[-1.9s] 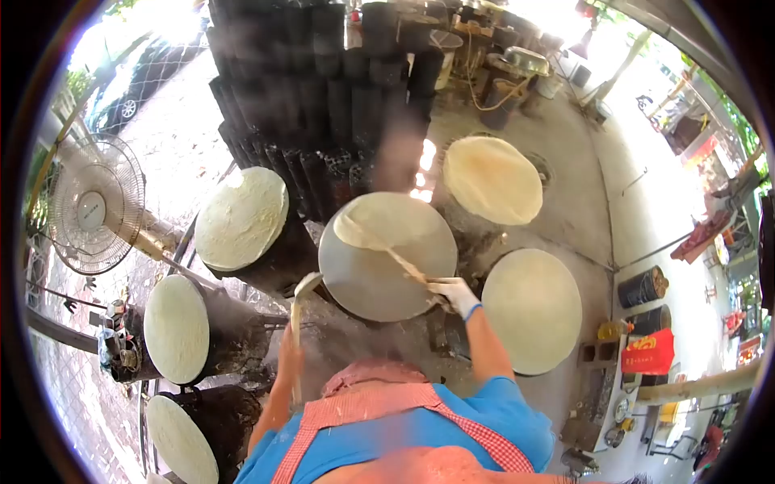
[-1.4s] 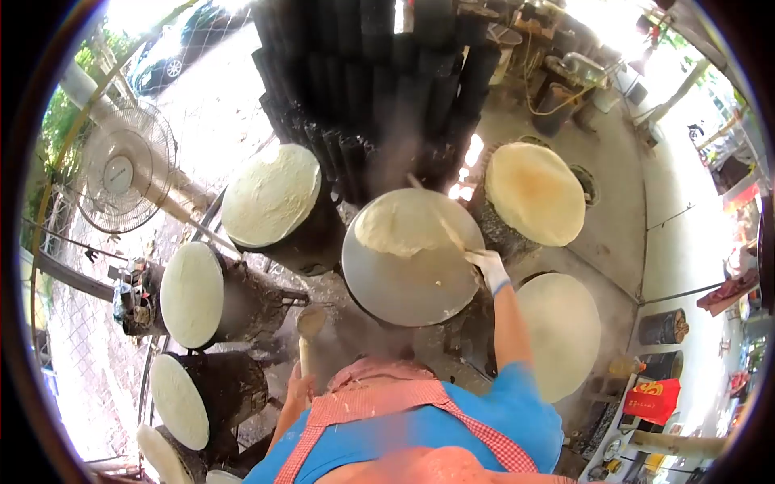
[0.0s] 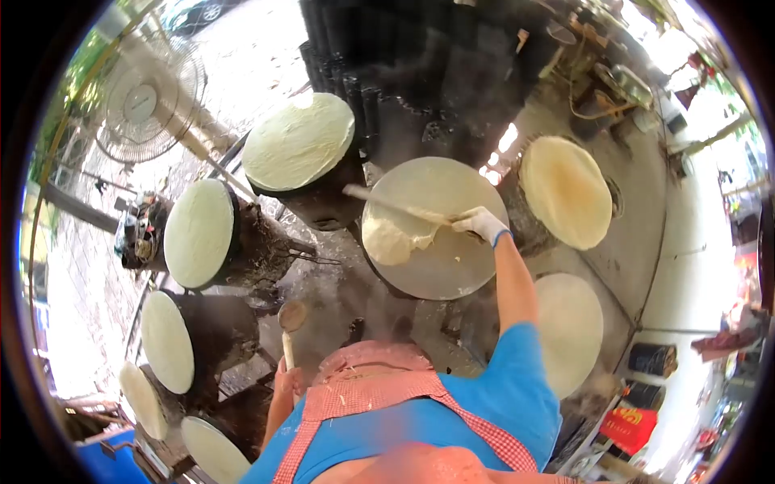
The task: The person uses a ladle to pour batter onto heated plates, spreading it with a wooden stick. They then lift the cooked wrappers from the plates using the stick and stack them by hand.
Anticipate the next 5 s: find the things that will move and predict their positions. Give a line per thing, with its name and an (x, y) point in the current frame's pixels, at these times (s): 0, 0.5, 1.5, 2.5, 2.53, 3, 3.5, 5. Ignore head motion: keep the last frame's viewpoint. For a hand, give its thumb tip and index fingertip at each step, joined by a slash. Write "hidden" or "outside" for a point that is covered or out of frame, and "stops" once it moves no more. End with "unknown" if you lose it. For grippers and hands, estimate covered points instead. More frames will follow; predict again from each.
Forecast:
metal ladle with wooden handle: (287, 342) (268, 334) (252, 353) (310, 339) (309, 339) (276, 331) (287, 307) (264, 302)
flat wooden spreading stick: (409, 209) (435, 310) (383, 306) (495, 234) (495, 231) (473, 293) (461, 258) (361, 205)
left hand: (299, 371)/(289, 351) (267, 358)/(265, 340) (245, 370)/(256, 365) (298, 356)/(293, 365) (296, 358)/(291, 367) (268, 348)/(263, 358) (276, 319)/(269, 329) (264, 310)/(270, 308)
right hand: (463, 227)/(459, 223) (430, 371)/(436, 366) (387, 335)/(396, 331) (495, 268)/(498, 270) (498, 268)/(499, 270) (465, 317)/(462, 315) (470, 301)/(475, 302) (380, 249)/(393, 250)

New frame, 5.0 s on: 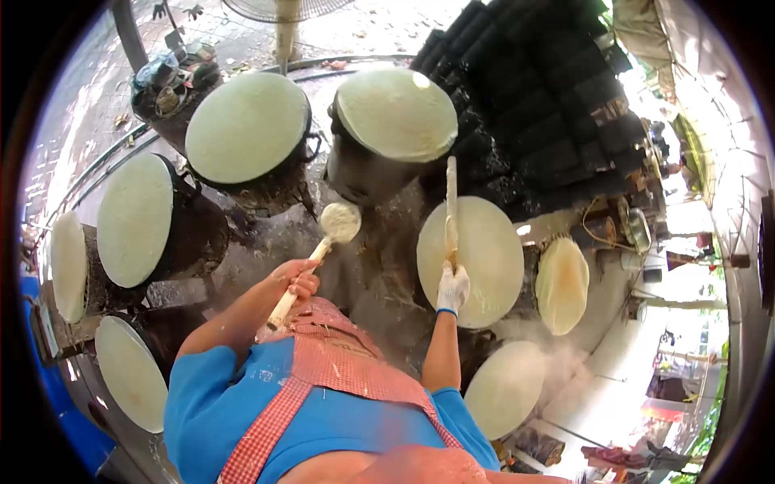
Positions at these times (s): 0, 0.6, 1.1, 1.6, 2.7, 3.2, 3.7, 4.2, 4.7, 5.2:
metal ladle with wooden handle: (320, 252) (256, 226) (265, 226) (219, 289) (180, 442) (179, 448) (244, 475) (249, 467) hidden outside
flat wooden spreading stick: (452, 218) (318, 107) (396, 13) outside hidden (52, 236) (191, 459) (222, 458) outside (195, 478)
thin round wrapper: (396, 114) (396, 114) (423, 78) (422, 46) (54, 276) (69, 261) stops
left hand: (313, 259)/(323, 261) (250, 238)/(258, 235) (261, 237)/(264, 238) (227, 295)/(227, 308) (191, 447)/(181, 442) (190, 454)/(179, 442) (250, 477)/(251, 474) (248, 463)/(253, 463) unknown
right hand: (449, 263)/(453, 268) (356, 141)/(369, 137) (438, 49)/(442, 50) outside (47, 238)/(50, 240) (67, 251)/(73, 236) (175, 447)/(169, 439) (215, 450)/(207, 437) outside (216, 460)/(217, 449)

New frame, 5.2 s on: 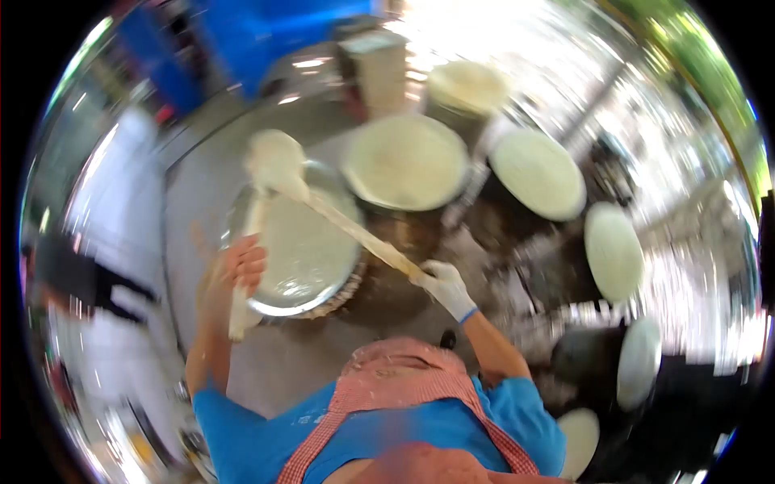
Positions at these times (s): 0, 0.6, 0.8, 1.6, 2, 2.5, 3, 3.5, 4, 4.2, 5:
metal ladle with wooden handle: (258, 212) (615, 323) (658, 345) (682, 330) (644, 306) (641, 307) (625, 300) (631, 297) (628, 290) (628, 288) (615, 277)
flat wooden spreading stick: (361, 235) (591, 378) (629, 412) (649, 385) (652, 362) (648, 374) (655, 365) (643, 361) (640, 359) (662, 355) (621, 394)
left hand: (250, 235)/(240, 254) (611, 320)/(609, 322) (651, 345)/(650, 344) (668, 330)/(681, 326) (630, 300)/(644, 300) (626, 302)/(641, 300) (613, 300)/(617, 291) (621, 304)/(626, 293) (618, 302)/(623, 286) (618, 303)/(622, 287) (606, 283)/(610, 275)
right hand: (411, 277)/(415, 277) (577, 421)/(578, 422) (602, 440)/(604, 443) (633, 388)/(630, 389) (641, 364)/(638, 367) (637, 387)/(635, 386) (643, 384)/(639, 383) (632, 387)/(630, 386) (632, 394)/(632, 391) (656, 376)/(653, 375) (610, 440)/(608, 434)

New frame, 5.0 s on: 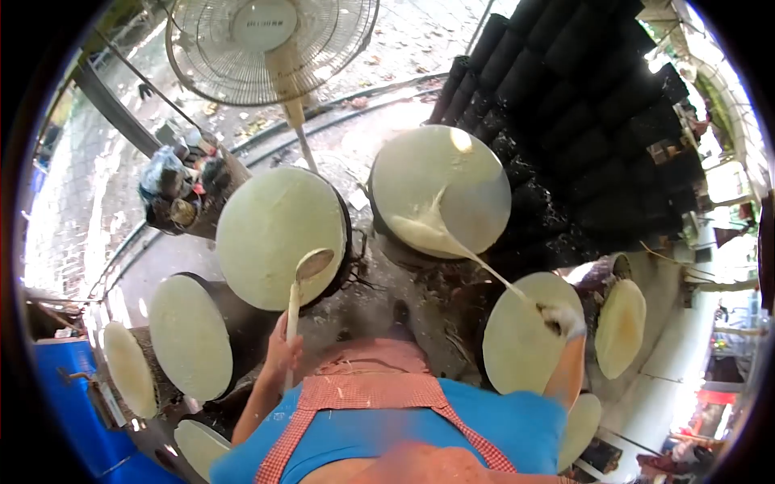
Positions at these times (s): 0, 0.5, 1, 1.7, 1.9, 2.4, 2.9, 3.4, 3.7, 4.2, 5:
metal ladle with wooden handle: (294, 302) (274, 328) (267, 344) (318, 308) (317, 312) (297, 321) (318, 265) (409, 226) (361, 265) (435, 237) (487, 175)
flat wooden spreading stick: (484, 266) (432, 280) (467, 254) (496, 235) (515, 185) (453, 218) (474, 231) (449, 257) (426, 249) (521, 247) (532, 225)
left hand: (300, 340)/(290, 311) (275, 367)/(271, 334) (265, 379)/(277, 356) (300, 329)/(292, 350) (302, 339)/(295, 357) (289, 343)/(305, 330) (310, 279)/(300, 295) (420, 241)/(416, 237) (360, 277)/(352, 291) (435, 238)/(431, 249) (482, 186)/(490, 195)
right hand: (543, 318)/(535, 308) (433, 316)/(441, 314) (458, 290)/(461, 290) (487, 266)/(491, 266) (504, 215)/(502, 219) (449, 264)/(445, 266) (490, 262)/(493, 260) (452, 300)/(458, 301) (444, 315)/(450, 316) (518, 298)/(522, 294) (536, 273)/(538, 268)

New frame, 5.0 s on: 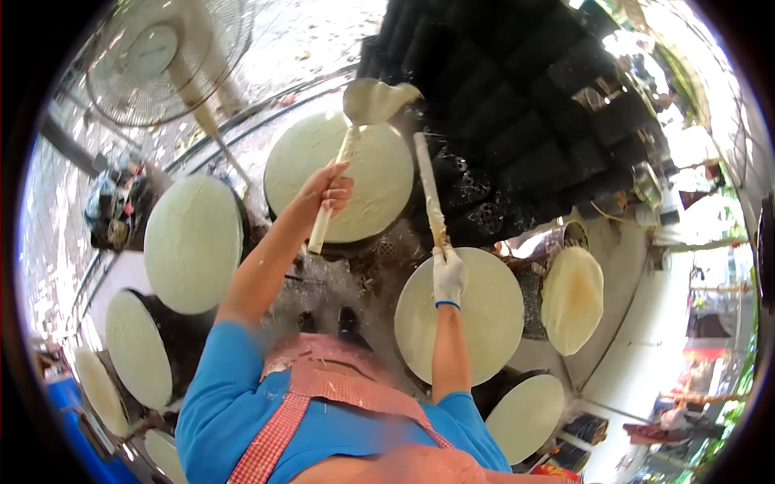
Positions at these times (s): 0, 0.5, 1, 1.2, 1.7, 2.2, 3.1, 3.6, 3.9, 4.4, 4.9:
metal ladle with wooden handle: (346, 148) (204, 377) (229, 450) (226, 439) (220, 444) outside outside outside outside outside outside
flat wooden spreading stick: (430, 196) (292, 308) (307, 286) (308, 289) (298, 297) (220, 473) hidden (74, 343) (84, 404) outside outside
thin round wrapper: (163, 455) (163, 455) (163, 455) (163, 455) (163, 455) (163, 455) (113, 470) (102, 395) stops
left hand: (343, 161)/(352, 168) (207, 408)/(212, 387) (238, 473)/(240, 458) (231, 462)/(236, 447) (228, 464)/(230, 447) outside outside outside outside outside outside
right hand: (439, 248)/(444, 242) (356, 335)/(362, 325) (326, 277)/(333, 274) (328, 279)/(334, 276) (313, 282)/(315, 274) (206, 433)/(197, 435) unknown

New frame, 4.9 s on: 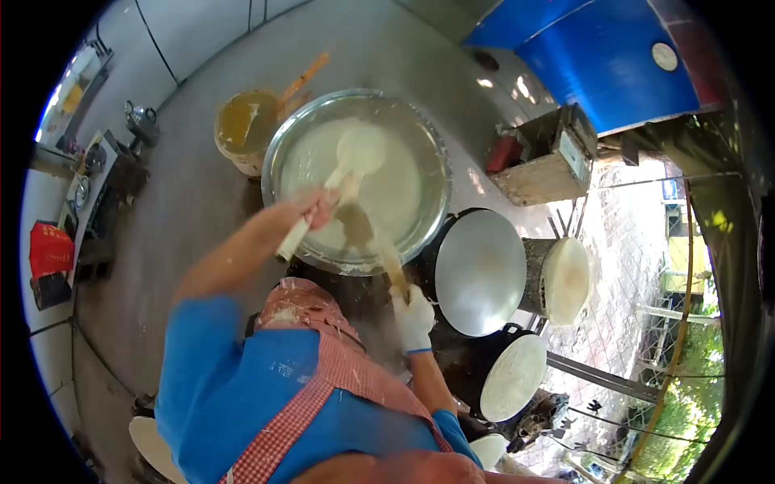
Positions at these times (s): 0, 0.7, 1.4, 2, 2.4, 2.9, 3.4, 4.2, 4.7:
metal ladle with wooden handle: (332, 185) (330, 181) (470, 319) (509, 262) (514, 242) (427, 244) (424, 248) (373, 279) (355, 293)
flat wooden spreading stick: (389, 257) (392, 259) (454, 371) (524, 334) (505, 293) (506, 322) (505, 283) (495, 291) (491, 285)
left hand: (333, 194)/(337, 195) (325, 183)/(311, 189) (465, 311)/(473, 324) (487, 265)/(506, 257) (486, 254)/(508, 238) (387, 259)/(411, 241) (390, 268)/(409, 244) (362, 312)/(361, 286) (351, 324)/(347, 302)
right hand: (394, 289)/(405, 288) (397, 309)/(399, 305) (432, 420)/(430, 421) (491, 366)/(491, 361) (484, 312)/(484, 310) (491, 334)/(490, 329) (485, 318)/(484, 313) (498, 327)/(492, 323) (502, 321)/(500, 315)

